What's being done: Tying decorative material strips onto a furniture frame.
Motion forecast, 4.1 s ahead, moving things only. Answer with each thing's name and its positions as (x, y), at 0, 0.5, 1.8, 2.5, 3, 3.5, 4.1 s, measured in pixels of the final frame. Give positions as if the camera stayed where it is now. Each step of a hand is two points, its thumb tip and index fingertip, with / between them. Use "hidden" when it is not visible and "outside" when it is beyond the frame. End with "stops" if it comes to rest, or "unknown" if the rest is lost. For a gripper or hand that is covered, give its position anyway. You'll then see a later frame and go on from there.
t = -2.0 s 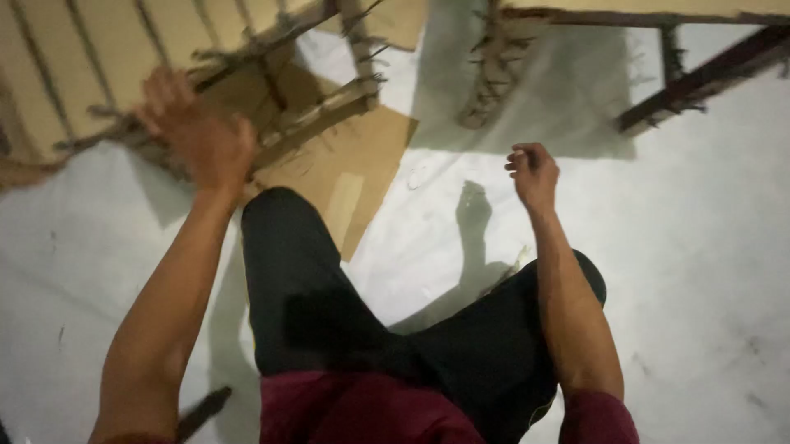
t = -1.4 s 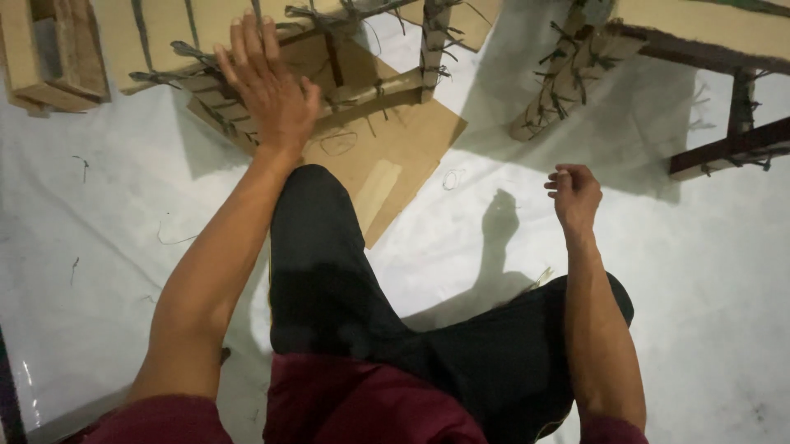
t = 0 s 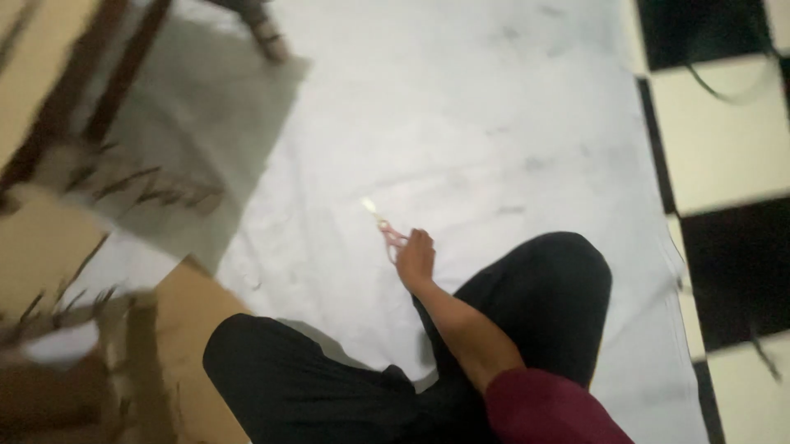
dark raffia strip: (728, 97) (728, 97) (752, 371) (731, 368) (672, 342) (634, 329) (634, 351)
large white tarp with dark underside: (407, 148) (407, 148) (472, 195) (473, 188) (443, 193) (404, 208) (398, 205)
right hand: (401, 251)/(412, 233) (584, 169)/(581, 167) (712, 315)/(718, 317) (694, 328)/(697, 322) (613, 330)/(615, 323) (547, 331)/(548, 325) (567, 331)/(573, 325)

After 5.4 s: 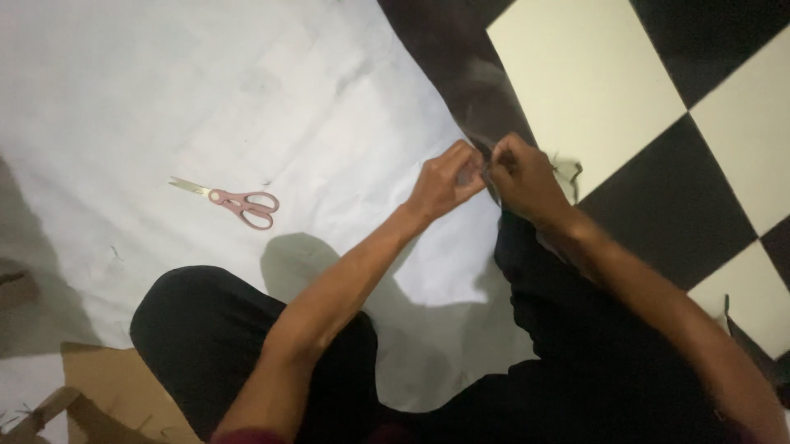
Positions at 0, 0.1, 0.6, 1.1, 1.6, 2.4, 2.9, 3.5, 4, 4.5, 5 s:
dark raffia strip: (573, 187) (577, 180) (504, 211) (527, 216) (517, 214) (503, 211) (502, 208) (507, 192) (497, 152) (509, 167) (504, 153)
large white tarp with dark underside: (253, 136) (259, 136) (263, 134) (268, 131) stops
left hand: (483, 171)/(480, 168) (484, 167)/(479, 167) (490, 169)/(478, 170) (499, 164)/(484, 170) (488, 173)/(478, 174) (486, 170)/(478, 158) (489, 173)/(487, 165) (494, 163)/(491, 163) (495, 158)/(491, 148) (499, 152)/(502, 145) (502, 150)/(497, 143)
right hand: (493, 167)/(495, 162) (493, 169)/(494, 158) (499, 164)/(498, 159) (497, 176)/(503, 167) (491, 178)/(495, 166) (496, 178)/(497, 162) (492, 171)/(494, 165) (508, 156)/(508, 154) (502, 160)/(501, 156) (511, 148)/(513, 146) (506, 155)/(508, 150)

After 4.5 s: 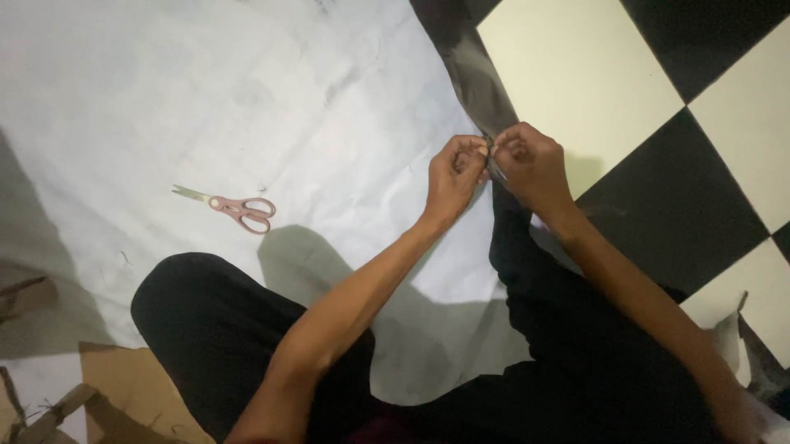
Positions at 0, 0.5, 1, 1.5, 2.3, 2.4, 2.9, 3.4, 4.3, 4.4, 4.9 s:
dark raffia strip: (494, 169) (488, 155) (484, 152) (488, 194) (470, 214) (474, 212) (472, 209) (466, 201) (428, 220) (419, 181) (413, 174)
left hand: (484, 154)/(486, 147) (487, 152)/(481, 145) (467, 146)/(466, 155) (484, 144)/(481, 147) (471, 158)/(456, 134) (483, 163)/(475, 149) (479, 163)/(475, 149) (458, 159)/(457, 152) (417, 178)/(388, 143) (437, 184)/(417, 168) (469, 169)/(464, 168)
right hand: (495, 150)/(497, 148) (490, 157)/(492, 152) (496, 146)/(497, 146) (491, 149)/(492, 145) (485, 160)/(488, 150) (482, 160)/(487, 150) (476, 158)/(489, 151) (486, 169)/(492, 165) (478, 170)/(488, 163) (475, 170)/(485, 159) (474, 170)/(488, 172)

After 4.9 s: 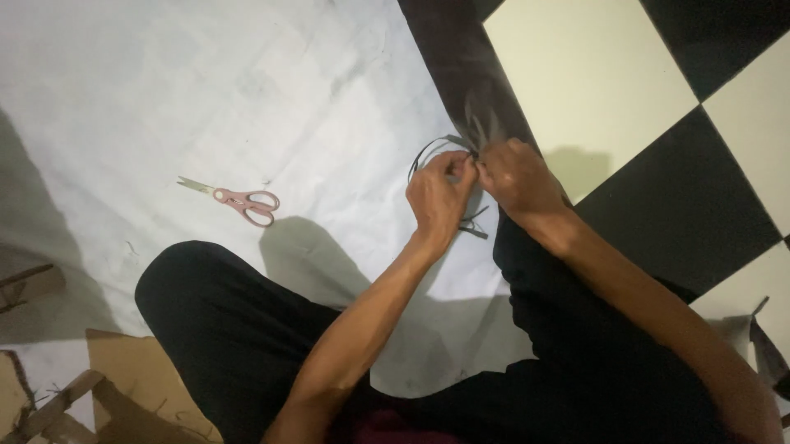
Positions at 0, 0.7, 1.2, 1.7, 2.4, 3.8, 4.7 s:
dark raffia strip: (415, 166) (434, 246) (460, 160) (422, 230) (406, 177) outside outside
large white tarp with dark underside: (257, 133) (255, 132) (255, 133) (254, 137) (253, 133) (102, 373) (102, 373)
left hand: (472, 163)/(467, 162) (470, 165)/(467, 170) (476, 173)/(471, 167) (468, 156)/(466, 169) (477, 163)/(468, 167) outside outside
right hand: (477, 164)/(491, 166) (484, 157)/(486, 154) (489, 154)/(487, 154) (483, 158)/(483, 152) (509, 153)/(515, 144) (695, 50)/(701, 44) outside

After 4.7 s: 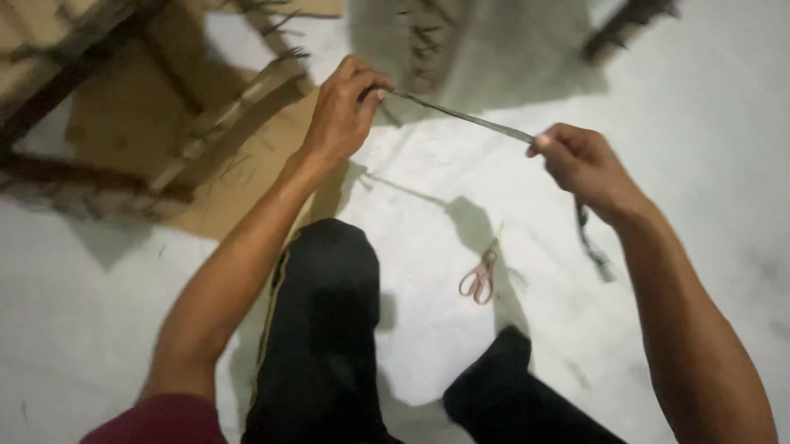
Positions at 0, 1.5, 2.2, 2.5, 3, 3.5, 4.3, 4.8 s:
dark raffia strip: (491, 125) (360, 195) (375, 176) (384, 178) (384, 179) (379, 181) (384, 180) (367, 177)
left hand: (378, 94)/(392, 89) (366, 162)/(355, 159) (365, 152)/(364, 139) (371, 155)/(364, 144) (382, 172)/(375, 159) (385, 176)/(379, 168) (377, 172)/(377, 162) (353, 156)/(352, 147)
right hand: (541, 139)/(530, 155) (362, 181)/(370, 174) (373, 159)/(365, 139) (372, 160)/(378, 155) (379, 159)/(386, 158) (379, 159)/(390, 152) (383, 169)/(386, 166) (379, 192)/(381, 193)

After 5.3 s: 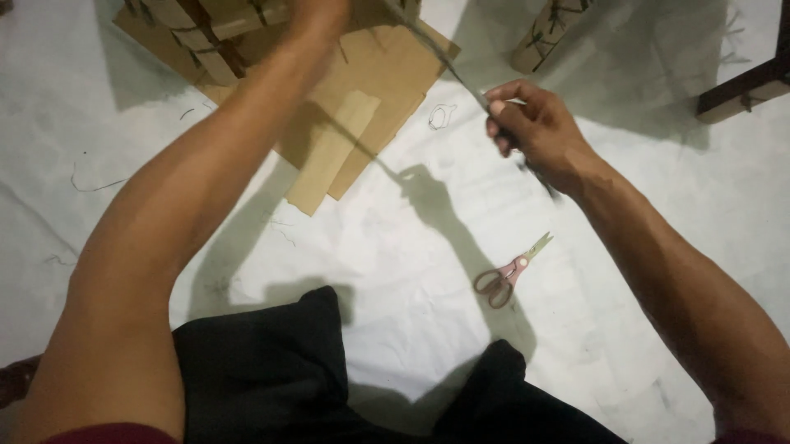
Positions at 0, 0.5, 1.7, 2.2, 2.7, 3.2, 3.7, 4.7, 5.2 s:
dark raffia strip: (447, 62) (431, 42) (476, 111) (495, 106) (479, 99) (483, 94) (503, 105) (489, 87) (497, 83)
left hand: outside (293, 29)/(284, 35) (509, 70)/(512, 80) (515, 77)/(512, 56) (507, 64)/(501, 56) (512, 62)/(507, 47) (510, 49)/(507, 30) (513, 41)/(509, 36) (516, 29)/(507, 28)
right hand: (494, 107)/(487, 104) (586, 46)/(582, 42) (517, 62)/(527, 55) (518, 61)/(534, 61) (511, 63)/(531, 34) (519, 59)/(534, 45) (534, 51)/(537, 39) (517, 43)/(532, 36) (518, 38)/(530, 33)

